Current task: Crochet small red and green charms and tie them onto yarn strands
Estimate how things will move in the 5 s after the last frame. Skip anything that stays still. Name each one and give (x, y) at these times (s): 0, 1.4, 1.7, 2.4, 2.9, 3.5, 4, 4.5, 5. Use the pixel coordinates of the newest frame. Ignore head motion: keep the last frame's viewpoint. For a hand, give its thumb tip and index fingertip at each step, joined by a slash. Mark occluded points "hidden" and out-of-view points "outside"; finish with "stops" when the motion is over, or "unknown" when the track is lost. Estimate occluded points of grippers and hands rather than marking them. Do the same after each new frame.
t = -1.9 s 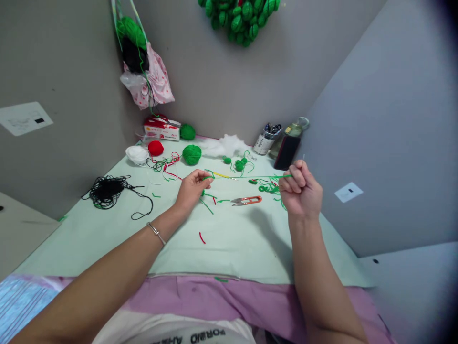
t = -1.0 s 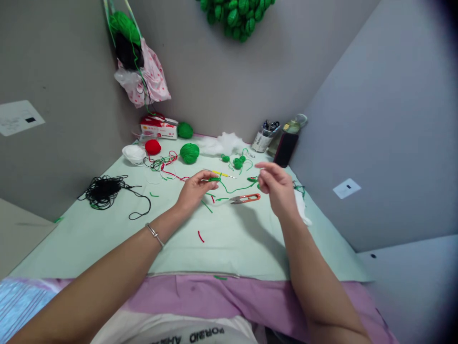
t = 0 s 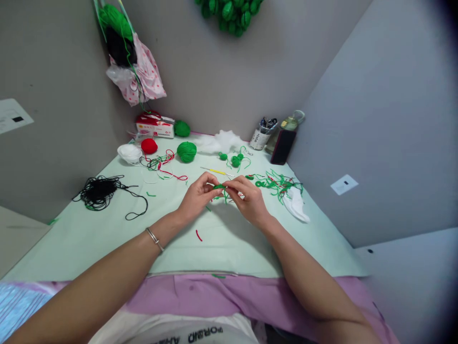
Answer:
thin metal yarn needle: hidden hidden hidden (233, 182) (230, 186) (229, 187) (226, 190) hidden hidden
left hand: (224, 191)/(217, 187) (225, 192)/(225, 192) (224, 192)/(220, 190) (225, 194)/(224, 190) (224, 194)/(224, 191) (225, 195)/(226, 192) (224, 195)/(225, 192) (226, 193)/(221, 190) (222, 196)/(215, 192)
right hand: (228, 189)/(221, 187) (232, 181)/(229, 189) (226, 190)/(227, 190) (239, 182)/(233, 181) (238, 184)/(231, 185) (238, 184)/(230, 187) (233, 188)/(226, 191) (227, 194)/(218, 190) (233, 192)/(224, 195)

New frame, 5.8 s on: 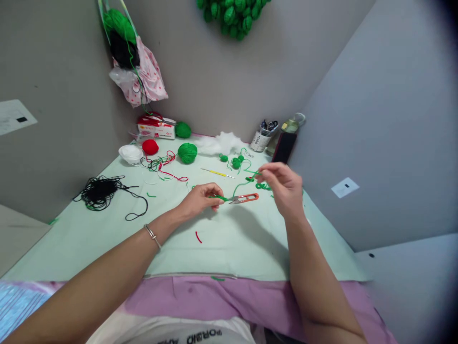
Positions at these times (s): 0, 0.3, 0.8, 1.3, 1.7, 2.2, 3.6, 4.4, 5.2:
small green and red crochet charm with green yarn strand: (220, 198) (223, 197) (223, 198) (223, 199) (224, 197) (222, 196) (219, 207) (221, 194) (222, 196)
thin metal yarn needle: (256, 172) (232, 192) (230, 194) (228, 198) hidden hidden (284, 157) (232, 191) (230, 195)
left hand: (225, 202)/(222, 198) (225, 201)/(226, 197) (224, 201)/(226, 197) (225, 202)/(227, 200) (226, 198)/(224, 196) (224, 197)/(220, 195) (222, 214)/(217, 207) (224, 198)/(226, 194) (225, 200)/(227, 197)
right hand: (264, 172)/(261, 171) (239, 189)/(233, 192) (237, 191)/(232, 196) (234, 195)/(228, 199) (230, 193)/(224, 193) (229, 194)/(222, 193) (285, 161)/(282, 167) (238, 190)/(233, 192) (237, 191)/(231, 196)

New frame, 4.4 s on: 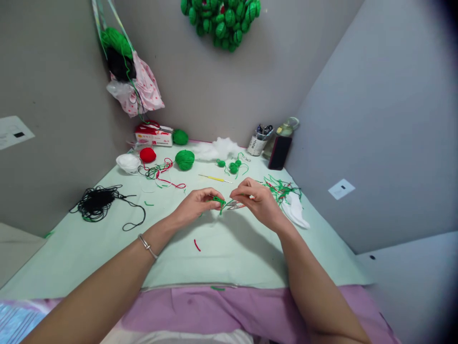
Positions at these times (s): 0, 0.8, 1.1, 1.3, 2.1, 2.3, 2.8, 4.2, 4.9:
left hand: (222, 205)/(224, 201) (222, 207)/(224, 204) (222, 207)/(225, 204) (222, 208)/(224, 205) (224, 208)/(220, 206) (224, 209)/(220, 208) (224, 213)/(217, 208) (224, 211)/(225, 208) (224, 209)/(225, 204)
right hand: (235, 197)/(230, 199) (234, 197)/(228, 202) (233, 198)/(228, 203) (231, 200)/(226, 204) (225, 203)/(217, 204) (224, 204)/(218, 208) (260, 176)/(258, 179) (235, 199)/(228, 202) (232, 199)/(225, 202)

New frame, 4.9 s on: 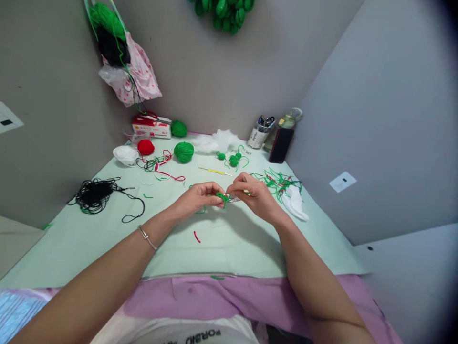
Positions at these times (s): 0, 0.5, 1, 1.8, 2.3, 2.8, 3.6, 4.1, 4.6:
thin metal yarn needle: (225, 193) (227, 191) (225, 190) hidden hidden (312, 151) (229, 189) stops
left hand: (224, 200)/(225, 196) (223, 197)/(225, 195) (223, 196)/(224, 195) (222, 199)/(219, 197) (218, 195)/(216, 195) (219, 197)/(218, 197) (222, 194)/(224, 193) stops
right hand: (232, 191)/(226, 194) (234, 189)/(227, 192) (228, 190)/(225, 190) (227, 192)/(220, 195) (231, 185)/(229, 189) (308, 154)/(305, 159) (236, 186)/(230, 189) stops

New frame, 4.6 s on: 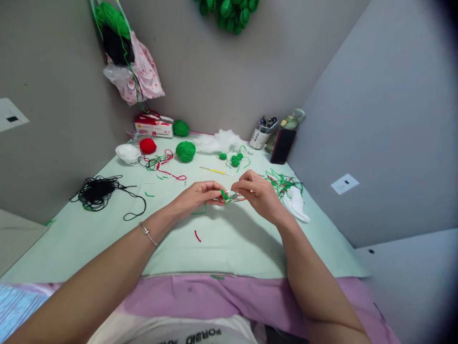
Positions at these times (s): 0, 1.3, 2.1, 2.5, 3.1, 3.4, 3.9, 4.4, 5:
thin metal yarn needle: (230, 190) hidden hidden (234, 181) (233, 178) (233, 176) (259, 166) (230, 187) (228, 189)
left hand: (223, 192)/(227, 194) (226, 199)/(222, 201) (223, 194)/(224, 188) (227, 195)/(231, 188) (227, 192)/(227, 196) (225, 192)/(223, 195) (222, 191)/(220, 187) (222, 191)/(226, 188) (222, 192)/(227, 190)
right hand: (238, 187)/(231, 192) (228, 190)/(225, 194) (270, 164)/(269, 167) (239, 179)/(240, 182) (232, 184)/(232, 185) (238, 179)/(238, 181) (263, 166)/(262, 167) (236, 185)/(231, 187) (235, 187)/(229, 190)

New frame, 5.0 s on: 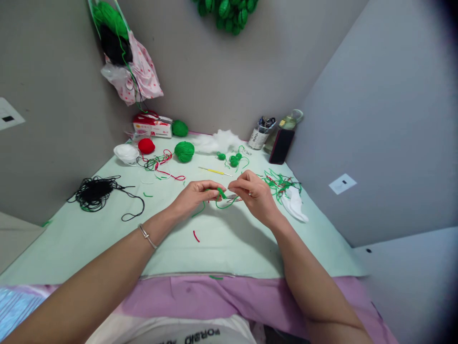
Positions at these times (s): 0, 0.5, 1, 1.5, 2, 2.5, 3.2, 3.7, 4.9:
thin metal yarn needle: (227, 189) (227, 189) (225, 188) (235, 183) (247, 177) (260, 170) (229, 186) (228, 187) hidden
left hand: (221, 193)/(226, 191) (221, 193)/(226, 191) (223, 193)/(224, 193) (225, 194)/(221, 196) (223, 201)/(218, 199) (221, 199)/(216, 197) (222, 192)/(226, 193) (222, 191)/(226, 192) (223, 193)/(220, 196)
right hand: (233, 187)/(228, 190) (234, 187)/(228, 190) (229, 189)/(226, 189) (226, 190)/(221, 191) (223, 195)/(217, 198) (266, 164)/(264, 169) (235, 185)/(230, 186) (235, 186)/(229, 190) (229, 190)/(222, 184)

